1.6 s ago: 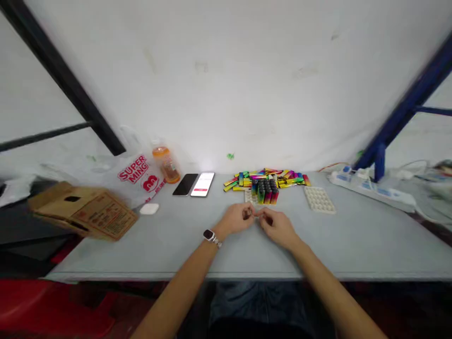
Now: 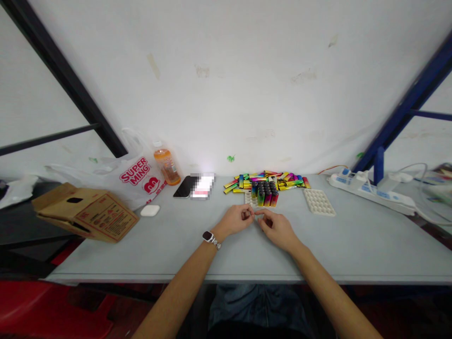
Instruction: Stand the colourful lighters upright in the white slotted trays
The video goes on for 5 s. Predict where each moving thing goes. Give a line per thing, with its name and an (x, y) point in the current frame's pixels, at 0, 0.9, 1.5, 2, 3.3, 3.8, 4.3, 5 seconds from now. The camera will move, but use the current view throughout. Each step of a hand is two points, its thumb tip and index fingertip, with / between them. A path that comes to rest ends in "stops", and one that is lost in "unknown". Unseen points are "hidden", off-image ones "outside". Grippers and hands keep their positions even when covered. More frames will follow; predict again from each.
left hand: (252, 218)/(254, 218) (246, 211)/(245, 213) (238, 195)/(241, 189) (238, 194)/(240, 190) (249, 211)/(249, 211) (247, 195)/(247, 214) (247, 194)/(248, 212) (242, 194)/(245, 212)

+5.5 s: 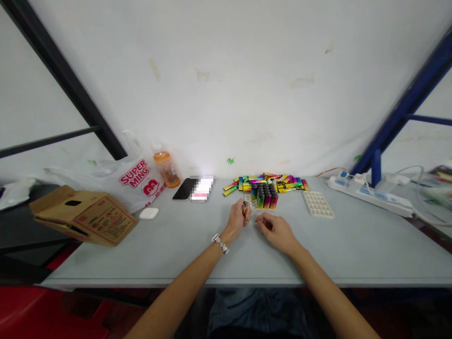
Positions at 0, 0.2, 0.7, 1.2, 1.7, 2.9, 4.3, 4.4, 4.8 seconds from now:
green-yellow lighter: (244, 208) (245, 207) (245, 207) (250, 214) (253, 194) (254, 197) (248, 207) stops
left hand: (244, 196)/(246, 215) (244, 197)/(246, 215) (243, 195)/(248, 214) (244, 199)/(259, 212) (245, 200)/(246, 198) (237, 198)/(240, 196) (245, 210)/(246, 208) (245, 212)/(246, 209) (236, 209)/(243, 199)
right hand: (259, 224)/(257, 224) (259, 223)/(256, 224) (259, 223)/(256, 224) (256, 214)/(254, 212) (256, 191)/(258, 189) (257, 197)/(253, 189) (241, 203)/(240, 199) (242, 203)/(240, 202) (237, 202)/(239, 215)

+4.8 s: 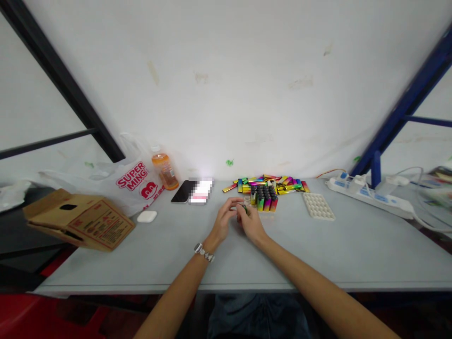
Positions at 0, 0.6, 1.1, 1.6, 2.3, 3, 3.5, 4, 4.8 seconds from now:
green-yellow lighter: (247, 210) (248, 212) (248, 212) (248, 212) (248, 212) (247, 208) (245, 205) (256, 198) (256, 197)
left hand: (236, 212)/(243, 202) (240, 219)/(250, 202) (241, 220)/(251, 203) (242, 220)/(250, 203) (241, 220)/(250, 203) (245, 213)/(246, 204) (243, 204)/(241, 200) (257, 197)/(258, 192) (257, 198)/(253, 196)
right hand: (237, 205)/(239, 218) (240, 208)/(238, 216) (239, 208)/(238, 217) (240, 207)/(239, 218) (240, 209)/(240, 217) (241, 208)/(239, 209) (254, 223)/(255, 216) (263, 222)/(263, 227) (260, 224)/(261, 228)

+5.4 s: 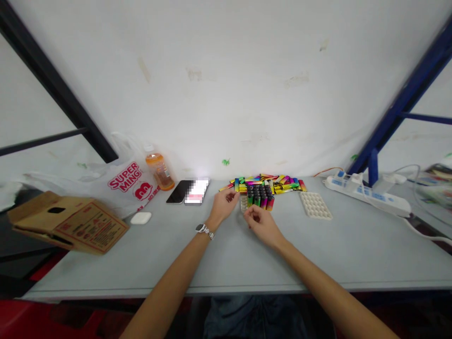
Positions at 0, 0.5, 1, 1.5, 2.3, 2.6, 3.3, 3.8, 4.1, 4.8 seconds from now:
blue-green lighter: hidden hidden (237, 185) (241, 204) (248, 214) stops
left hand: (239, 194)/(239, 197) (240, 185)/(236, 187) (240, 190)/(236, 191) (239, 216)/(236, 210) (237, 212)/(234, 223) (241, 213)/(238, 219) (242, 215)/(239, 220) stops
right hand: (245, 217)/(245, 218) (239, 214)/(238, 215) (240, 210)/(241, 212) (238, 205)/(236, 209) (241, 212)/(246, 226) (242, 207)/(245, 218) stops

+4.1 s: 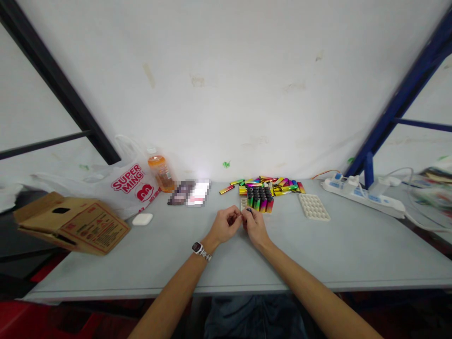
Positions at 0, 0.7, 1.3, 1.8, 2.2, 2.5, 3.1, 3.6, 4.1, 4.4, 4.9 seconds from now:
blue-green lighter: (249, 212) (248, 212) (244, 222) (252, 201) (252, 202) (252, 203) (250, 203) (251, 202) (251, 202) hidden hidden
red-yellow lighter: (227, 189) (227, 189) (227, 189) (227, 189) (227, 189) (227, 189) (227, 189) (229, 188) (233, 189) (237, 205) (251, 208)
left hand: (243, 217)/(240, 222) (243, 217)/(240, 222) (244, 213)/(243, 210) (251, 201)/(250, 196) (254, 202)/(254, 197) (254, 202)/(251, 198) (252, 203)/(249, 202) (230, 193)/(228, 189) (232, 195)/(232, 194) (242, 212)/(241, 210) (238, 212)/(240, 207)
right hand: (243, 210)/(245, 220) (242, 209)/(245, 220) (242, 211)/(237, 214) (278, 225)/(274, 219) (278, 217)/(273, 226) (278, 217)/(274, 228) (262, 220)/(261, 230) (238, 216)/(241, 224) (241, 213)/(242, 221) (237, 208)/(239, 201) (245, 209)/(247, 208)

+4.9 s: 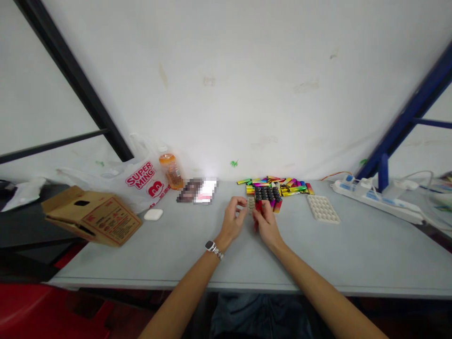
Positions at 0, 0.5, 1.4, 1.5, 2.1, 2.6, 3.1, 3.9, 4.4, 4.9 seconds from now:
red-yellow lighter: (258, 206) (254, 205) (253, 207) (253, 207) (253, 206) (254, 207) (254, 208) (250, 206) (245, 205) (251, 193)
left hand: (245, 210)/(248, 205) (249, 210)/(256, 202) (247, 216)/(257, 207) (247, 216)/(257, 205) (248, 216)/(257, 204) (249, 217)/(257, 204) (248, 217)/(258, 203) (248, 215)/(255, 203) (244, 201)/(243, 197) (255, 188)/(254, 185)
right hand: (253, 207)/(254, 207) (250, 200)/(245, 208) (248, 206)/(246, 213) (248, 206)/(246, 212) (248, 205)/(245, 214) (248, 205)/(248, 216) (249, 206)/(247, 215) (246, 205)/(243, 212) (251, 211)/(250, 206) (257, 220)/(257, 224)

